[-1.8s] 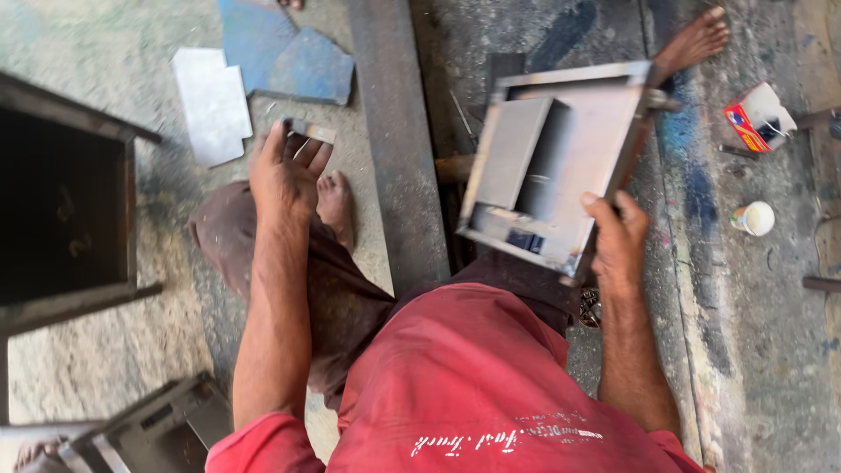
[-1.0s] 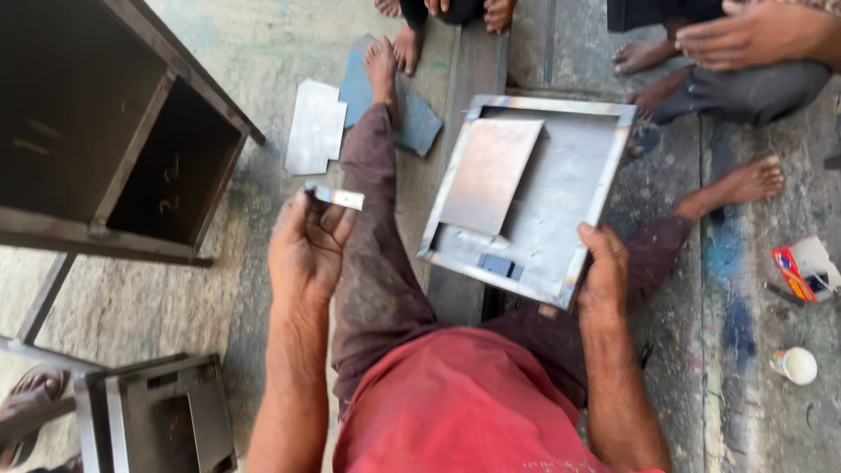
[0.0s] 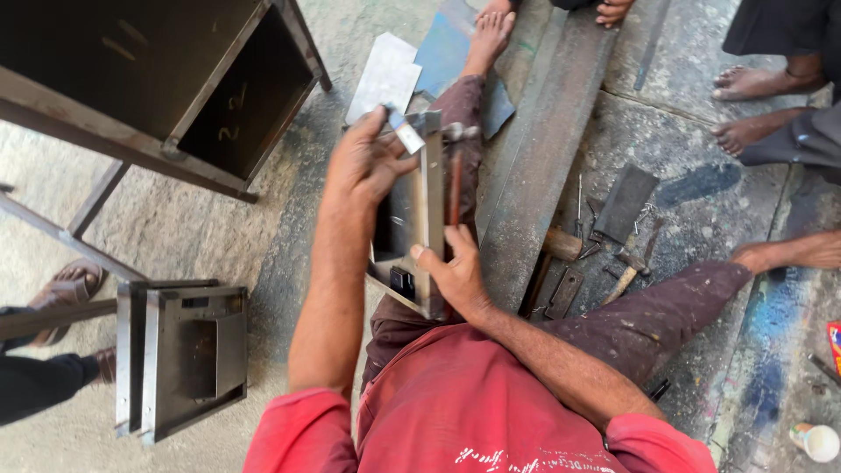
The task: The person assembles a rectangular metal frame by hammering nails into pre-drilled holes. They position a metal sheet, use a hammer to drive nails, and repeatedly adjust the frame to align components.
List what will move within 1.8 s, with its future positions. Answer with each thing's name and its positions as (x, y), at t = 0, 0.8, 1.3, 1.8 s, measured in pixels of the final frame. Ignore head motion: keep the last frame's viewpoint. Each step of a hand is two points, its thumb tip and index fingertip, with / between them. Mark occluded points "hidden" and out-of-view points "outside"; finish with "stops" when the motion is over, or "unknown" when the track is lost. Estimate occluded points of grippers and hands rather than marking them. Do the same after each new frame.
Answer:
rectangular metal frame panel: (410, 214) (387, 197) (391, 248) (406, 245)
small metal latch strip: (403, 130) (352, 246) (354, 311) (419, 192)
ball-peen hammer with red handle: (455, 184) (624, 309) (590, 319) (569, 328)
left hand: (379, 106)/(386, 109) (351, 219)/(363, 220) (353, 293)/(360, 293) (404, 172)/(406, 176)
right hand: (420, 250)/(427, 237) (606, 320)/(617, 303) (584, 321)/(596, 307) (573, 303)/(582, 298)

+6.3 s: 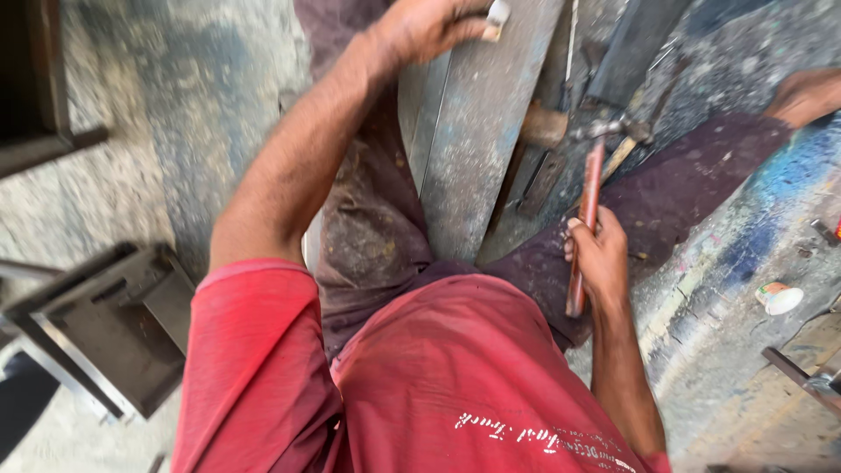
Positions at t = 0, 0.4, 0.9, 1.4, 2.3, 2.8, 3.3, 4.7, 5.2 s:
small metal latch strip: (495, 20) (489, 19) (488, 18) (488, 20) (488, 20) (488, 21) (485, 24) (475, 30) (469, 25)
ball-peen hammer with red handle: (590, 204) (600, 130) (588, 89) (663, 102) (536, 110) (531, 107) (541, 110) (573, 184) (554, 150)
short tapered metal punch: hidden hidden hidden hidden hidden hidden (471, 29) (480, 131) (480, 131)
left hand: (508, 33)/(513, 6) (498, 34)/(495, 12) (497, 39)/(491, 18) (494, 32)/(490, 15) (494, 40)/(500, 9) (500, 41)/(506, 6) (496, 46)/(484, 19) (468, 46)/(467, 15) (461, 3)/(456, 6)
right hand: (571, 215)/(574, 205) (577, 185)/(592, 149) (573, 157)/(576, 138) (603, 177)/(606, 161) (530, 158)/(552, 115) (525, 152)/(546, 110) (536, 164)/(561, 116) (558, 224)/(572, 193) (548, 193)/(561, 156)

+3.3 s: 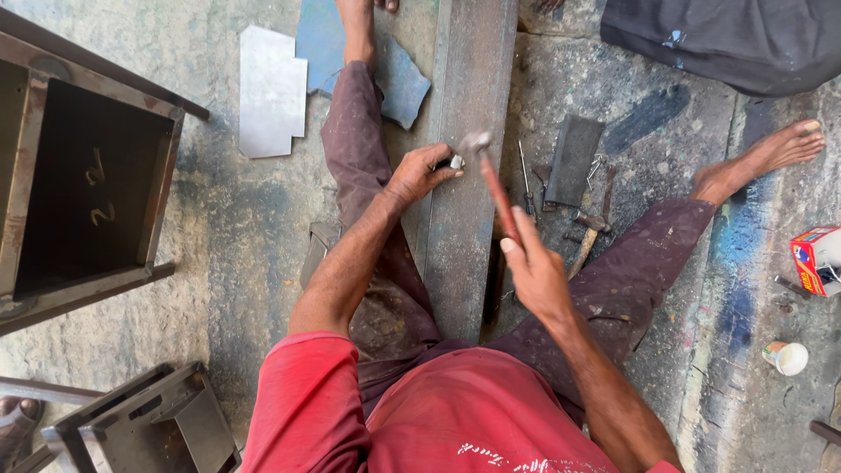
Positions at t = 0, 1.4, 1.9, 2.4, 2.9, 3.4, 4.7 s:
small metal latch strip: (456, 162) (450, 167) (445, 164) (450, 162) (452, 163) (454, 161) (449, 189)
ball-peen hammer with red handle: (501, 204) (546, 260) (522, 234) (508, 207) (481, 191) (496, 182) (511, 333)
short tapered metal punch: (444, 163) (464, 228) stops
left hand: (465, 173)/(454, 158) (447, 177)/(443, 158) (437, 151)/(435, 154) (445, 165)/(440, 163) (447, 163)/(443, 160) (448, 161)/(442, 159) (431, 200)/(441, 180)
right hand: (511, 247)/(522, 211) (546, 299)/(553, 273) (529, 272)/(533, 242) (520, 252)/(529, 219) (506, 232)/(510, 199) (507, 225)/(512, 193) (535, 328)/(538, 311)

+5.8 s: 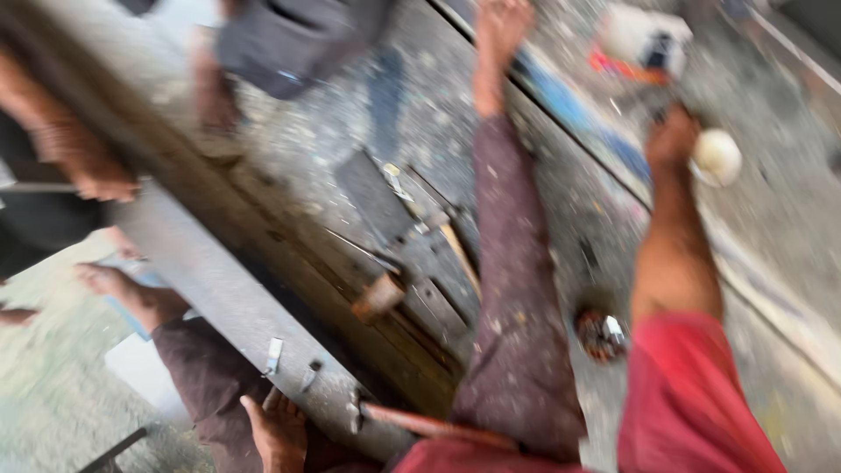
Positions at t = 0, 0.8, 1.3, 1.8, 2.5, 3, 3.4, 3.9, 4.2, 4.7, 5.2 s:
ball-peen hammer with red handle: (420, 424) (420, 424) (420, 424) (420, 424) (390, 419) (385, 413) (395, 406) (391, 413) (383, 441) stops
thin pointed metal rod: (240, 407) (240, 407) (240, 407) (240, 407) (240, 407) (245, 400) (266, 377) (264, 384) (229, 413) outside outside
left hand: (239, 394)/(283, 379) (254, 379)/(291, 356) (251, 433)/(253, 410) outside (289, 463)/(265, 451) (232, 410)/(239, 411) (243, 392)/(250, 389) (242, 385)/(250, 388) (143, 408)/(136, 410) outside outside
right hand: (656, 107)/(663, 95) (598, 128)/(602, 119) (295, 346)/(293, 334) (307, 329)/(302, 305) (430, 393)/(437, 382) (440, 388)/(448, 376) (455, 389)/(465, 373) (453, 398)/(464, 373) (393, 342)/(393, 317) (273, 325)/(259, 318) (287, 340)/(275, 336)

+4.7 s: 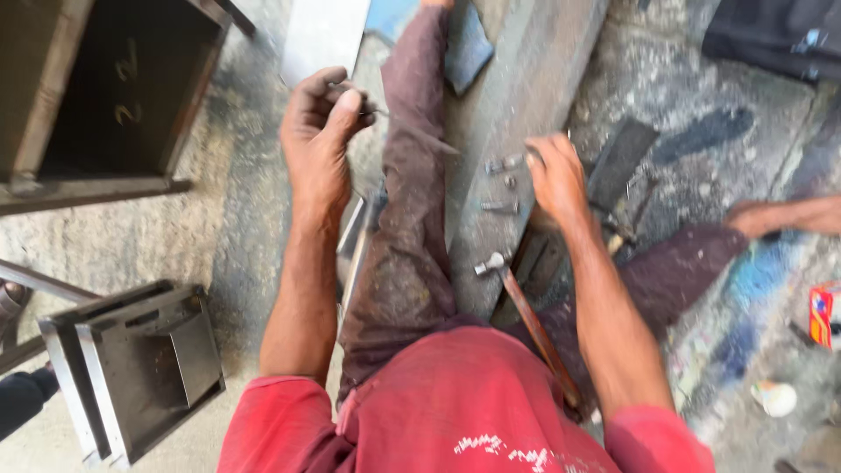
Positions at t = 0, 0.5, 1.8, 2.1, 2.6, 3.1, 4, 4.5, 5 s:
small metal latch strip: (503, 164) hidden (524, 180) (519, 184) stops
thin pointed metal rod: (394, 121) (406, 210) (445, 178) (445, 178) (443, 172) (470, 165) (500, 169) (504, 171) (518, 176)
left hand: (356, 96)/(345, 73) (407, 224)/(405, 205) (454, 181)/(453, 172) (451, 180)/(451, 172) (450, 175)/(451, 164) (481, 165)/(481, 161) (515, 162)/(511, 158) (522, 172)/(517, 162) (534, 179)/(526, 172)
right hand: (529, 158)/(527, 141) (493, 169)/(492, 156) (532, 175)/(541, 167) (525, 177)/(536, 166) (522, 182)/(529, 169) stops

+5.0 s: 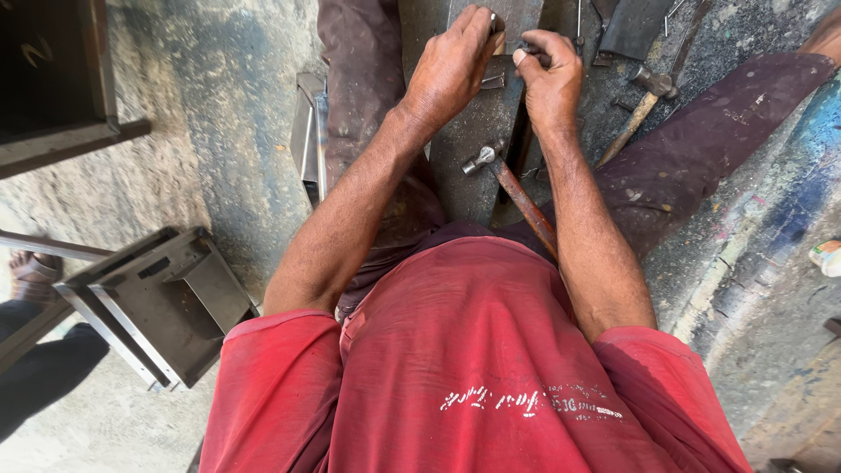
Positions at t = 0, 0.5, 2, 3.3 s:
small metal latch strip: (507, 45) (499, 64) (499, 64) (494, 74)
ball-peen hammer with red handle: (520, 205) (531, 225) (530, 204) (530, 204)
small cylindrical metal nut: (491, 37) (491, 37) outside outside
thin pointed metal rod: (493, 21) (502, 38) outside outside
left hand: (520, 21)/(507, 12) (516, 40)/(503, 31) outside outside
right hand: (506, 31)/(510, 5) (521, 175)/(527, 154) outside (508, 75)/(506, 59)

